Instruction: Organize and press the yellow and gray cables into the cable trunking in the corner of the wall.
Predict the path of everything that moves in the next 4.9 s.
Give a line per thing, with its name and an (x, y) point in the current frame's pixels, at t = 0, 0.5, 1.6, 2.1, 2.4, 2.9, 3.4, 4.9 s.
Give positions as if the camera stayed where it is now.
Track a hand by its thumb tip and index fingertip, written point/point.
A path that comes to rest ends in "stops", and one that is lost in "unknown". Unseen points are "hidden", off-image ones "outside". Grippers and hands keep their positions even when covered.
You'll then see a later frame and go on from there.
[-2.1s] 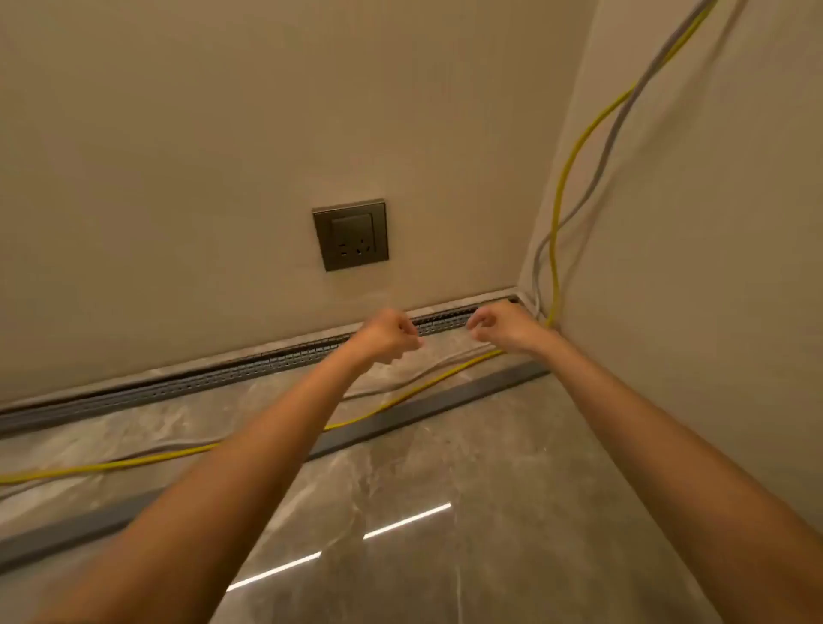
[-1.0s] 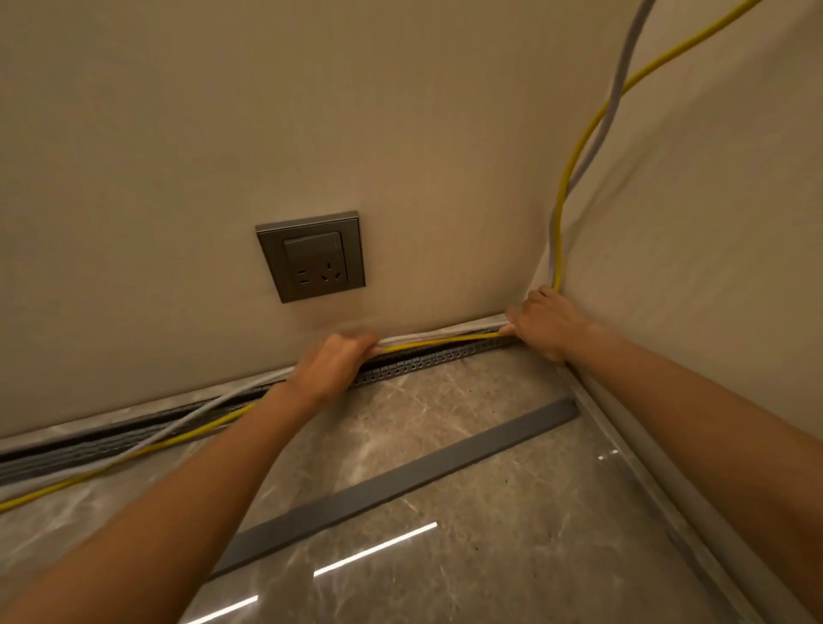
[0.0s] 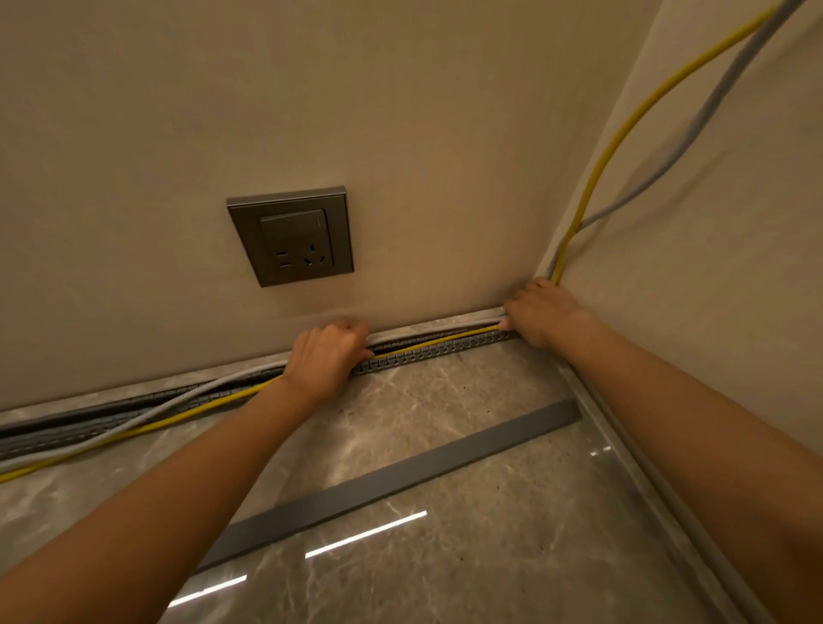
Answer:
yellow cable: (212, 405) (227, 407) (220, 407) (213, 406) (213, 403) (184, 414) (93, 449) (77, 436)
gray cable: (212, 385) (228, 386) (222, 382) (215, 382) (215, 378) (185, 388) (99, 431) (51, 434)
left hand: (372, 343)/(354, 332) (368, 348)/(372, 334) (377, 370)/(373, 366) (384, 353)/(381, 340) (373, 356)/(372, 342) (367, 354)/(369, 346) (256, 385)/(244, 360) (206, 400)/(211, 389)
right hand: (495, 313)/(507, 299) (510, 315)/(509, 311) (555, 356)/(547, 352) (532, 333)/(520, 292) (534, 336)/(525, 286) (494, 331)/(502, 325) (324, 366)/(315, 356) (295, 374)/(286, 369)

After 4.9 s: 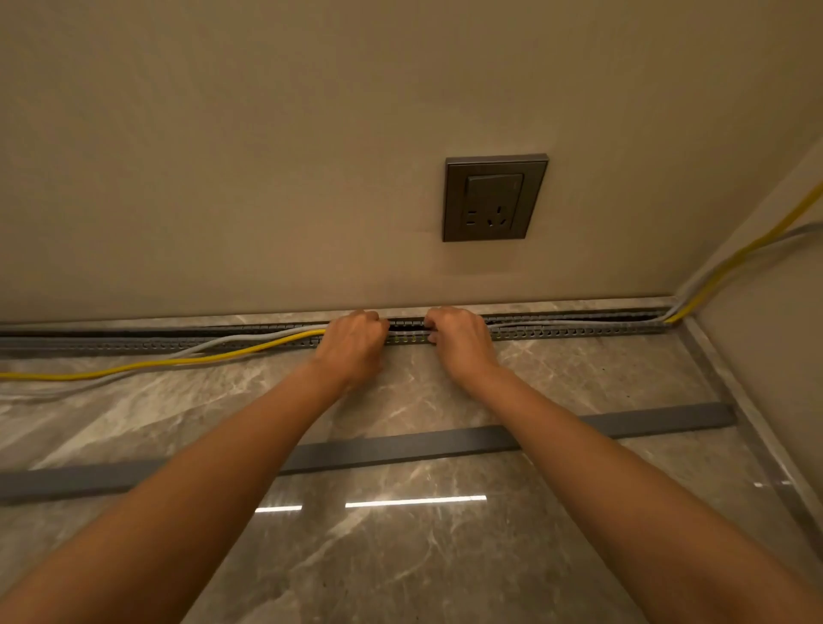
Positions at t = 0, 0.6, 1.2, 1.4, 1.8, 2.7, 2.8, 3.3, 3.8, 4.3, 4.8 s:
yellow cable: (276, 344) (278, 341) (287, 341) (286, 336) (152, 345) (183, 337) (181, 336) (229, 335) (183, 334) (177, 330) (190, 337)
gray cable: (264, 337) (256, 336) (287, 334) (286, 328) (282, 330) (292, 335) (291, 334) (263, 333) (275, 334) (260, 334) (278, 335)
left hand: (374, 334)/(375, 326) (371, 365)/(382, 323) (235, 340)/(248, 315) (222, 337)/(239, 322) (233, 326)/(227, 323) (200, 388)/(224, 366) (217, 373)/(228, 359) (214, 335)/(232, 314) (105, 356)/(117, 346) (84, 358)/(94, 342) (157, 332)/(164, 332)
right hand: (444, 327)/(434, 322) (447, 327)/(431, 319) (332, 334)/(327, 324) (335, 322)/(328, 318) (341, 341)/(327, 313) (326, 361)/(324, 320) (325, 360)/(325, 322) (293, 360)/(294, 326) (223, 342)/(219, 327) (223, 346)/(221, 329) (231, 339)/(230, 327)

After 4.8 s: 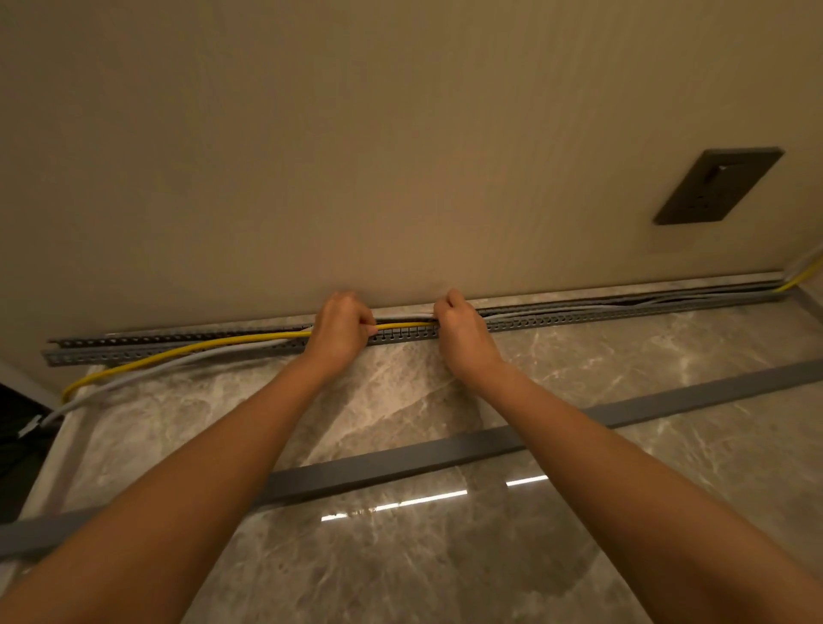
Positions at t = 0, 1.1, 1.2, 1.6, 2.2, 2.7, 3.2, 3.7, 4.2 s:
yellow cable: (405, 325) (294, 334) (299, 332) (425, 327) (448, 325) (327, 331) (336, 331) (308, 333) (292, 338)
gray cable: (508, 316) (522, 313) (521, 313) (540, 313) (547, 313) (449, 324) (407, 325) (380, 329) (367, 335)
left hand: (372, 322)/(370, 323) (348, 381)/(351, 361) (342, 383)/(356, 362) (338, 383)/(351, 368) (344, 347)/(357, 334) (258, 327)/(251, 325) (111, 379)/(126, 350) (101, 367)/(54, 319) (79, 356)/(43, 378)
right hand: (457, 324)/(442, 314) (460, 347)/(449, 340) (457, 327)/(443, 324) (474, 363)/(472, 347) (478, 324)/(462, 312) (359, 334)/(351, 320) (264, 323)/(266, 316) (174, 342)/(184, 349) (177, 348)/(163, 326)

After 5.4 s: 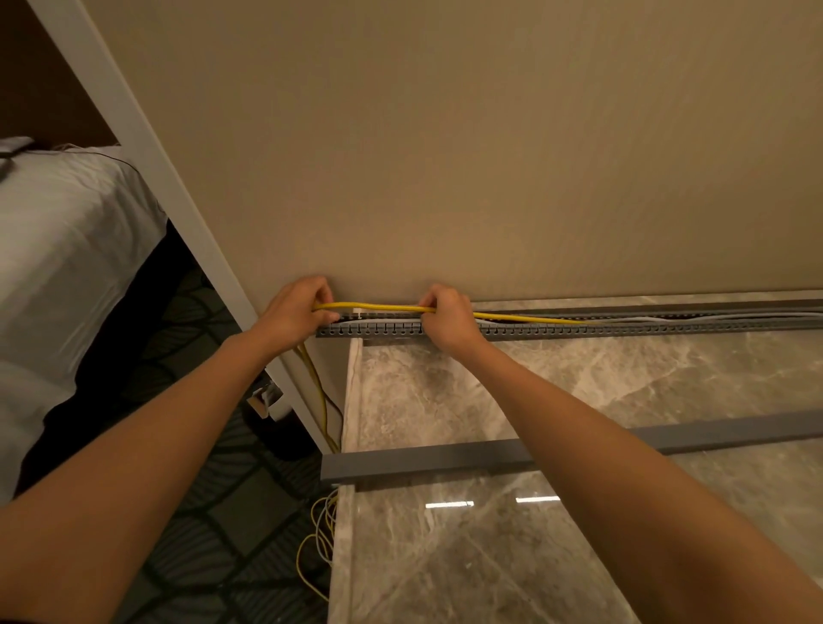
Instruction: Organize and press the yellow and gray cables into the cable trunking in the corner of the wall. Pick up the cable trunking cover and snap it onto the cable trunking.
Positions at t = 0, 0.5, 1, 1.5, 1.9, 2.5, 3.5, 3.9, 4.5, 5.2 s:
yellow cable: (534, 319) (540, 319) (537, 321) (478, 322) (519, 321) (535, 322) (547, 322) outside stops
gray cable: (630, 319) (630, 319) (647, 319) (637, 320) (656, 321) (651, 317) (723, 316) outside stops
gray trunking cover strip: (739, 431) (739, 431) (739, 431) (739, 431) (739, 431) (739, 431) (739, 431) (667, 429) (807, 416) outside
left hand: (338, 312)/(332, 305) (334, 341)/(326, 334) (347, 317)/(358, 313) (441, 328)/(449, 317) (491, 317)/(489, 312) (631, 335)/(637, 312) (722, 330)/(698, 318) outside outside outside
right hand: (436, 317)/(424, 312) (426, 319)/(421, 317) (441, 340)/(421, 316) (522, 344)/(505, 316) (570, 351)/(549, 310) (696, 348)/(667, 314) outside/(809, 311) outside outside outside

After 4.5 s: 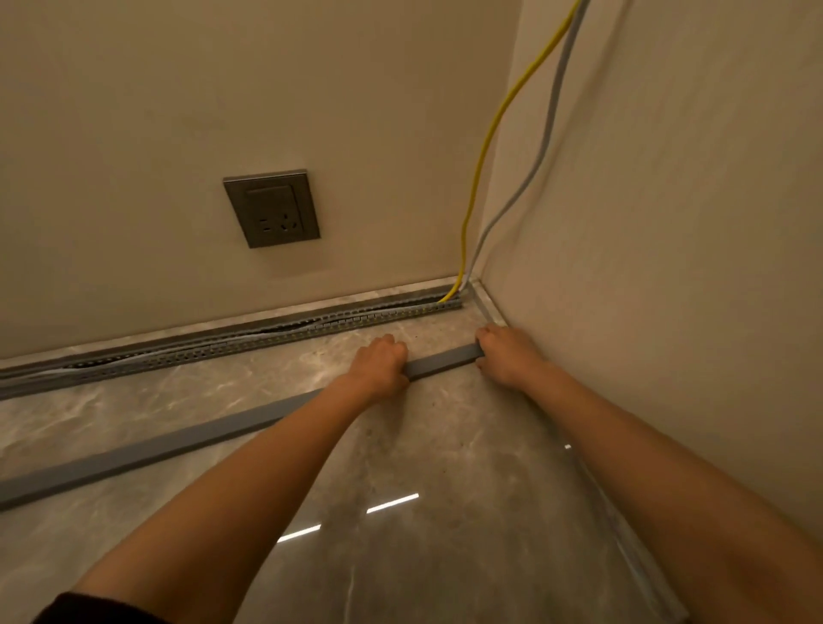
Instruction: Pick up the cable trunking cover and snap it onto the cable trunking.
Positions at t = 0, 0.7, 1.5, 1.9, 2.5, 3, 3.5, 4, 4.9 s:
gray trunking cover strip: (167, 445) (200, 360) (200, 352) (202, 347) (209, 326) (221, 324) (238, 316) (240, 324) (240, 327)
gray slotted cable trunking: (154, 360) (154, 360) (154, 360) (154, 360) (154, 360) (167, 351) (178, 349) stops
left hand: (406, 373)/(399, 356) (384, 309)/(388, 297) (389, 312)/(384, 309) (393, 310)/(382, 314) (394, 310)/(389, 311) (406, 316)/(404, 293) (423, 303)/(426, 291) (430, 310)/(428, 293) (433, 309)/(425, 307)
right hand: (479, 355)/(480, 340) (445, 295)/(435, 270) (449, 301)/(450, 281) (452, 300)/(456, 290) (453, 315)/(457, 303) (453, 309)/(451, 288) (455, 308)/(456, 293) (460, 318)/(457, 298) (458, 317)/(459, 309)

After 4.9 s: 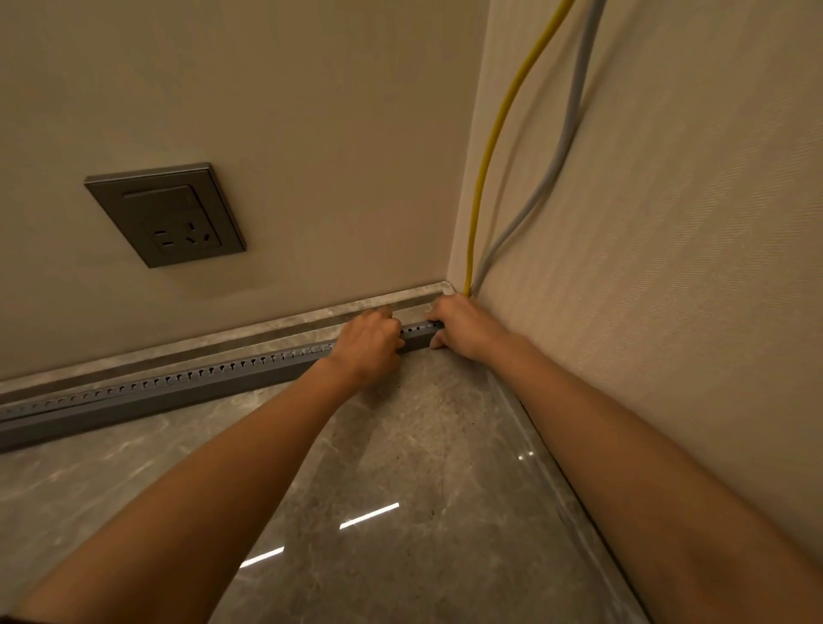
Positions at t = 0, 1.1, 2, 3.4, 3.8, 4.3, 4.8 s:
gray trunking cover strip: (77, 421) outside outside outside outside outside (52, 428)
gray slotted cable trunking: (77, 400) outside outside outside outside outside (56, 408)
left hand: (399, 333)/(390, 329) (292, 366)/(285, 357) (217, 387)/(217, 371) (111, 411)/(116, 391) (110, 404)/(117, 391) (55, 433)/(47, 408) (28, 438)/(32, 405)
right hand: (430, 340)/(431, 327) (325, 369)/(335, 341) (259, 381)/(271, 361) (129, 409)/(156, 384) (130, 407)/(157, 386) (140, 412)/(151, 378) (75, 425)/(106, 396)

